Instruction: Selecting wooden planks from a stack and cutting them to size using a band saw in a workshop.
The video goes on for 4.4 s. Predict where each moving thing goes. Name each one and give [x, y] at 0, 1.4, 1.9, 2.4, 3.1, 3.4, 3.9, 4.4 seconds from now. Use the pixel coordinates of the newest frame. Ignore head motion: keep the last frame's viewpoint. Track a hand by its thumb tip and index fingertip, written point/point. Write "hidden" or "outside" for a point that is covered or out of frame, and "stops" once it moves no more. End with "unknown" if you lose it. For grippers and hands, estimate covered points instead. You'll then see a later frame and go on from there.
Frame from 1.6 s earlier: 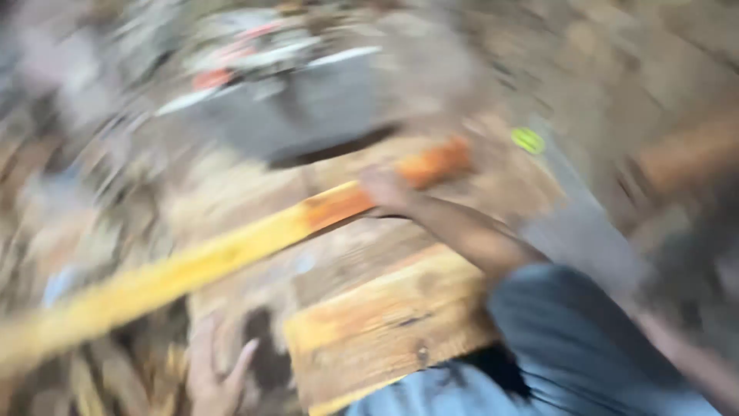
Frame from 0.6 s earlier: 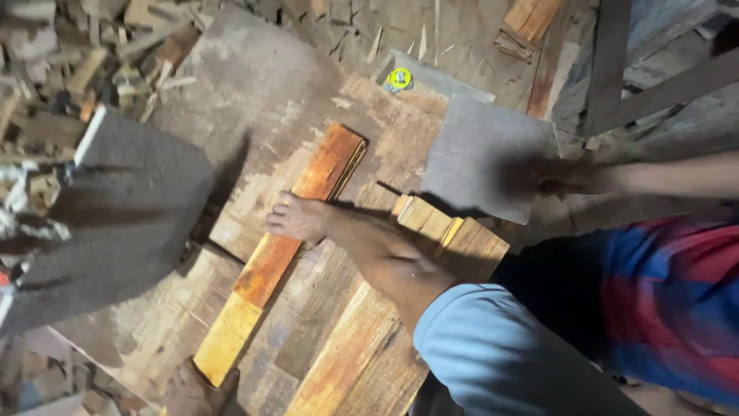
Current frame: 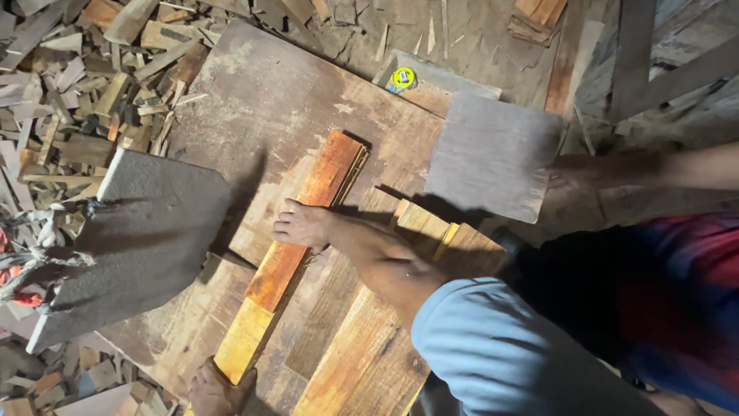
bundle of long yellow planks: [244, 340] [243, 336] [252, 323] outside outside outside outside outside
short orange-red plank: [305, 220] [304, 221] [309, 218] [243, 277] [275, 250] [290, 237] [317, 215] [316, 198]
right hand: [317, 254]/[273, 233] [317, 252]/[275, 234] [322, 251]/[278, 231] [265, 291]/[229, 298] unknown

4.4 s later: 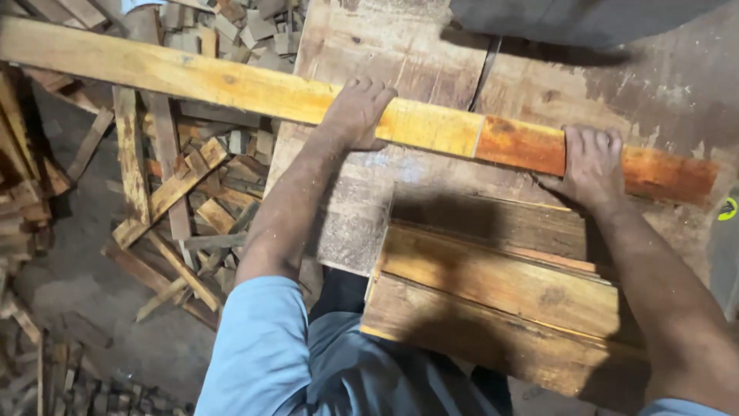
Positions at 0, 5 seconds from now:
bundle of long yellow planks: [289, 97] [426, 58]
short orange-red plank: [595, 159] [612, 93]
left hand: [383, 139]/[391, 90] [392, 83]/[389, 46]
right hand: [537, 178]/[567, 124] [561, 116]/[610, 64]

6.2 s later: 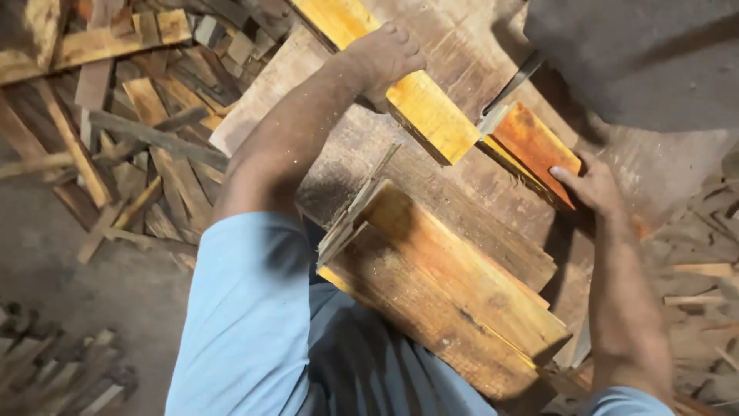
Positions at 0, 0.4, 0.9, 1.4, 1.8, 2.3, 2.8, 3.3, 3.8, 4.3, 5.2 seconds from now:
bundle of long yellow planks: [352, 29] [338, 12] [352, 19] [350, 27] outside [421, 66] [452, 122] [450, 105] [443, 103] [488, 134] [423, 94]
short orange-red plank: [566, 168] [569, 171] [547, 213] [519, 229] [485, 241] [491, 250] [491, 250] [491, 250] [491, 250] [491, 250] [512, 174]
bundle of short yellow planks: [548, 185] [548, 186] [558, 195] [521, 205] [487, 221] [490, 237] stops
left hand: [382, 108]/[419, 60] [382, 110]/[422, 61] [384, 106]/[424, 58] [389, 110]/[425, 60] [393, 109]/[427, 64] [481, 157]/[511, 120] [348, 84]/[389, 24] [355, 82]/[394, 35] [351, 85]/[388, 28] [432, 168]/[465, 101] [470, 177]/[513, 132]
right hand: [554, 169]/[563, 153] [562, 171]/[587, 134] [533, 226]/[570, 188] [537, 252]/[553, 197] [493, 232]/[486, 204] [570, 185]/[556, 181] [603, 226]/[586, 222] [576, 214]/[587, 220] [568, 214]/[577, 225] [604, 265]/[603, 269] [576, 239]/[581, 226]

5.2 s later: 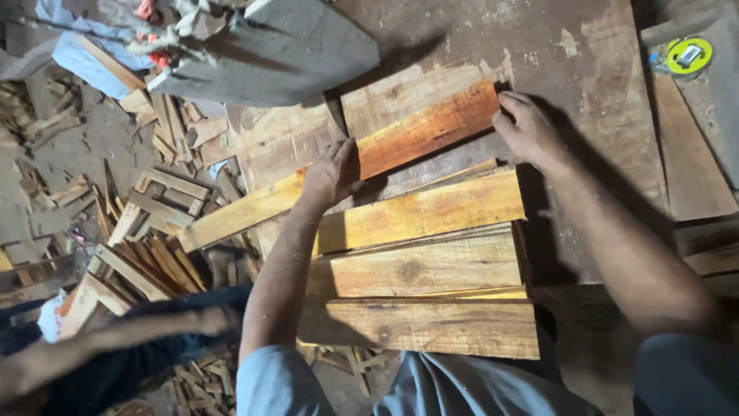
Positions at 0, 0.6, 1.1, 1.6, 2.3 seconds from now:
bundle of long yellow planks: [260, 206] [261, 203] [259, 206] [264, 196] [238, 215]
short orange-red plank: [404, 138] [410, 137] [411, 129] [424, 122] [398, 141]
left hand: [361, 186]/[346, 137] [371, 178]/[356, 136] [360, 155]/[358, 131] [374, 135]/[375, 129] [303, 213]/[277, 174]
right hand: [495, 115]/[501, 94] [497, 126]/[501, 101] [485, 116]/[485, 99] [503, 80]/[510, 72] [384, 187]/[360, 127]

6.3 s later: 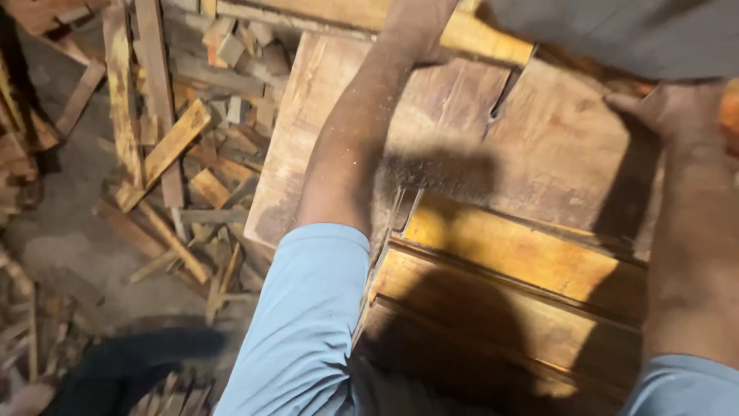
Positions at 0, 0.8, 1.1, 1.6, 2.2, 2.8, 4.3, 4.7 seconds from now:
bundle of long yellow planks: [364, 12] [299, 124] [303, 127] [307, 131] [327, 134] [464, 142] [510, 150] [513, 150]
short orange-red plank: [658, 90] [586, 151] [592, 180] [564, 225] [547, 266] [556, 262] stops
bundle of short yellow planks: hidden [578, 175] [596, 156] [571, 191] [546, 227] [555, 251] stops
left hand: [454, 59]/[456, 1] [399, 155]/[393, 95] [400, 156]/[393, 93] [399, 161]/[395, 92] [334, 168]/[334, 108] [451, 173]/[460, 113] [418, 139]/[446, 94] [426, 164]/[458, 96]
right hand: [613, 104]/[662, 70] [603, 176]/[606, 143] [592, 206]/[624, 149] [606, 243]/[617, 179] [538, 283]/[543, 216] [592, 178]/[603, 172] [622, 192]/[639, 215] [626, 182]/[640, 194]

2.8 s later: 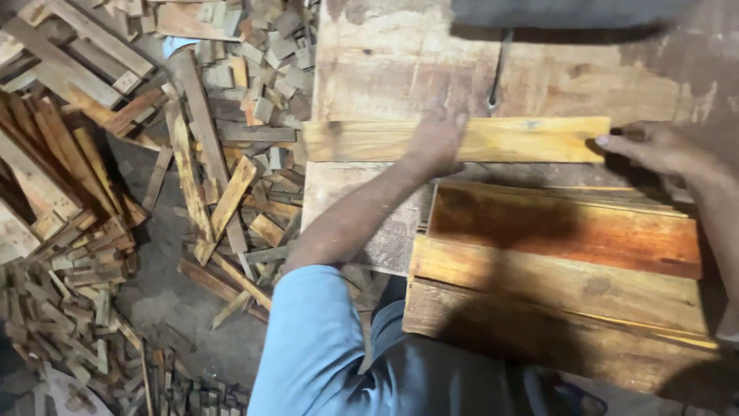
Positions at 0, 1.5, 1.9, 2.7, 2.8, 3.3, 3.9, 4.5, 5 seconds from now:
bundle of long yellow planks: [468, 140] [516, 137] [514, 136] [546, 162] [520, 143] [482, 139] [480, 144] [396, 136] [410, 140]
short orange-red plank: [566, 231] [566, 231] [566, 231] [588, 161] [579, 143] [536, 139] [541, 142] [527, 131] [553, 140]
left hand: [461, 169]/[455, 116] [425, 147]/[439, 103] [433, 167]/[444, 102] [537, 207]/[550, 127] [525, 180]/[540, 105] [482, 170]/[495, 112] [516, 145]/[513, 123] [512, 131]/[506, 120] [403, 168]/[396, 120]
right hand: [601, 143]/[616, 135] [648, 150]/[674, 168] [643, 139]/[664, 147] outside outside/[729, 147] [671, 172]/[669, 142] [675, 184]/[662, 156] [685, 167]/[676, 143] [557, 172]/[569, 105]

